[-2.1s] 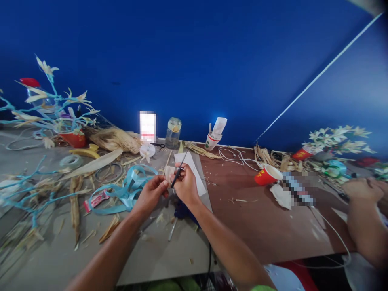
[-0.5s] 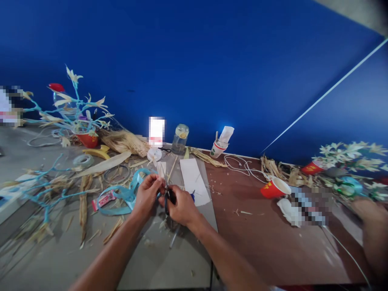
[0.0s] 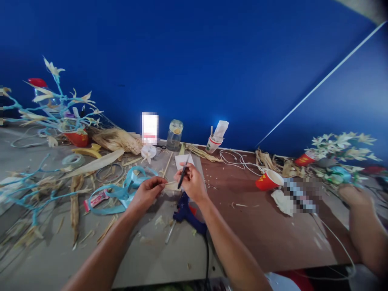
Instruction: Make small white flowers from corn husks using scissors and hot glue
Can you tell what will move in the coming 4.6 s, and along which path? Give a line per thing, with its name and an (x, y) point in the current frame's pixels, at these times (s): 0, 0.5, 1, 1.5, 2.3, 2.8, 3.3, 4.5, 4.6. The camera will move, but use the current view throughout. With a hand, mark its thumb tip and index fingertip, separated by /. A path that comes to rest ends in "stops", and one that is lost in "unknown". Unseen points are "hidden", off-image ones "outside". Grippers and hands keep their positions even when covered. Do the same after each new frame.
black-handled scissors: (184, 171) (180, 174) (185, 170) (176, 174) (167, 188) (162, 188) (161, 189) (178, 175) (183, 172)
small pale corn husk piece: (172, 185) (170, 183) (172, 182) (166, 176) (159, 170) (156, 170) (155, 170) (158, 172) (169, 179)
left hand: (167, 185)/(167, 185) (163, 181)/(163, 179) (169, 187)/(165, 187) (168, 185)/(164, 186) (162, 180)/(159, 180) (161, 179)/(157, 181) (160, 178)/(156, 181) (160, 179)/(156, 181) (166, 184)/(163, 184)
right hand: (176, 177)/(180, 165) (175, 182)/(175, 169) (179, 175)/(182, 164) (168, 181)/(173, 168) (161, 194)/(163, 181) (158, 196)/(159, 187) (156, 195)/(158, 188) (168, 181)/(172, 173) (172, 178)/(178, 167)

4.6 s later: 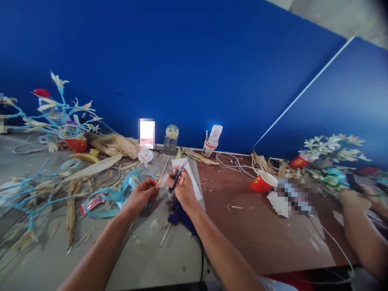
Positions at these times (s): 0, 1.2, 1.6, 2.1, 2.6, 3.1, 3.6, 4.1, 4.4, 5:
black-handled scissors: (178, 175) (171, 178) (175, 175) (168, 182) (177, 175) (169, 182) (156, 192) stops
small pale corn husk piece: (164, 181) (158, 184) (162, 185) (151, 175) (163, 182) (158, 176) (150, 172) stops
left hand: (161, 186)/(158, 187) (152, 177)/(150, 180) (153, 181)/(151, 181) (144, 175)/(141, 178) (159, 182)/(154, 180) (159, 183)/(156, 184) (152, 180)/(149, 182) stops
right hand: (166, 180)/(173, 169) (165, 185)/(167, 174) (168, 180)/(172, 170) (161, 188)/(164, 179) (169, 179)/(175, 169) (162, 187)/(166, 176) (151, 200)/(154, 191) stops

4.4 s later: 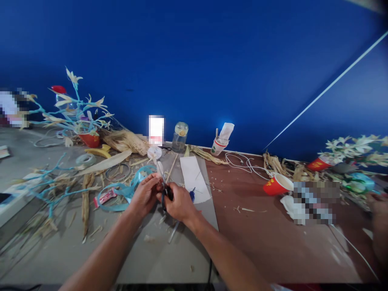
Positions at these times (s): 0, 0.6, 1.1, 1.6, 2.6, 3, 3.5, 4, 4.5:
black-handled scissors: (164, 189) (164, 188) (165, 187) (166, 189) (163, 192) (169, 187) (186, 174) (183, 175) (171, 189)
small pale corn husk piece: (159, 170) (159, 169) (158, 169) (155, 168) (154, 167) (156, 171) (176, 182) (167, 181) (155, 173)
left hand: (162, 178)/(159, 181) (162, 177)/(158, 180) (163, 176)/(158, 179) (160, 176)/(156, 177) (159, 175)/(155, 179) (161, 177)/(157, 179) (173, 185)/(170, 186) (164, 175)/(160, 178) (151, 169)/(147, 172)
right hand: (160, 196)/(162, 188) (160, 194)/(162, 188) (160, 193)/(162, 188) (160, 193)/(163, 189) (156, 197)/(160, 191) (163, 189)/(166, 184) (177, 178)/(182, 169) (174, 180)/(178, 171) (163, 196)/(165, 190)

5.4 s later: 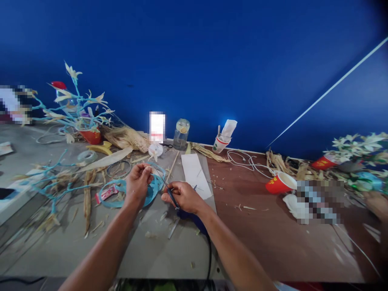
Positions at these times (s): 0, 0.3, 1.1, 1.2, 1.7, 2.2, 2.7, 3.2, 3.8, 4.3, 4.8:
black-handled scissors: (170, 192) (168, 191) (175, 183) (177, 179) (186, 169) (189, 170) (185, 171) (181, 171) (183, 172) (186, 172) (182, 173)
small pale corn husk piece: (156, 172) (155, 172) (157, 169) (159, 169) (169, 172) (176, 178) (172, 175) (174, 179) (173, 182) (176, 178) (174, 182)
left hand: (153, 166)/(149, 167) (151, 165)/(148, 165) (152, 167)/(149, 167) (154, 168)/(151, 168) (162, 172)/(158, 173) (176, 182)/(173, 179) (174, 180)/(171, 181) (175, 182)/(174, 180) (173, 179)/(169, 182) (173, 178)/(172, 178) (174, 180)/(172, 184)
right hand: (161, 200)/(164, 196) (161, 201)/(164, 197) (167, 187)/(170, 183) (170, 184)/(173, 177) (173, 175)/(181, 166) (180, 173)/(186, 162) (175, 177)/(182, 164) (176, 179)/(179, 165) (177, 180)/(178, 167) (177, 178)/(181, 167) (175, 181)/(177, 168)

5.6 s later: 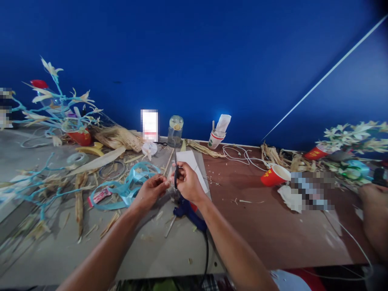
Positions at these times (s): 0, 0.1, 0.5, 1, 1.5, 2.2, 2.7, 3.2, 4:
black-handled scissors: (176, 171) (177, 170) (181, 168) (172, 169) (163, 173) stops
small pale corn husk piece: (169, 179) (169, 178) (162, 170) (155, 167) (155, 167) (157, 167) stops
left hand: (171, 182)/(167, 185) (170, 181)/(166, 185) (164, 175)/(159, 177) (157, 172)/(153, 170) (157, 173)/(154, 171) (159, 173)/(155, 172) (160, 174)/(157, 173) stops
right hand: (171, 179)/(173, 164) (171, 178)/(173, 164) (174, 172)/(178, 165) (171, 176)/(175, 171) (164, 178)/(170, 177) (171, 169)/(169, 170) (195, 169)/(199, 168) (198, 167)/(195, 165) (196, 171)/(194, 173)

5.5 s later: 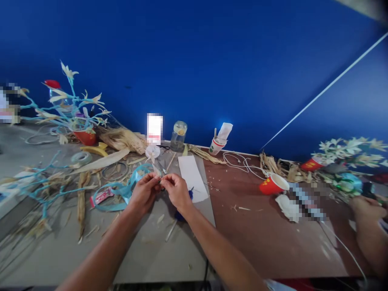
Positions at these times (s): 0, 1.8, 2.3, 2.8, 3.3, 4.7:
small pale corn husk piece: (159, 175) (160, 172) (165, 173) (166, 172) (169, 167) (163, 171)

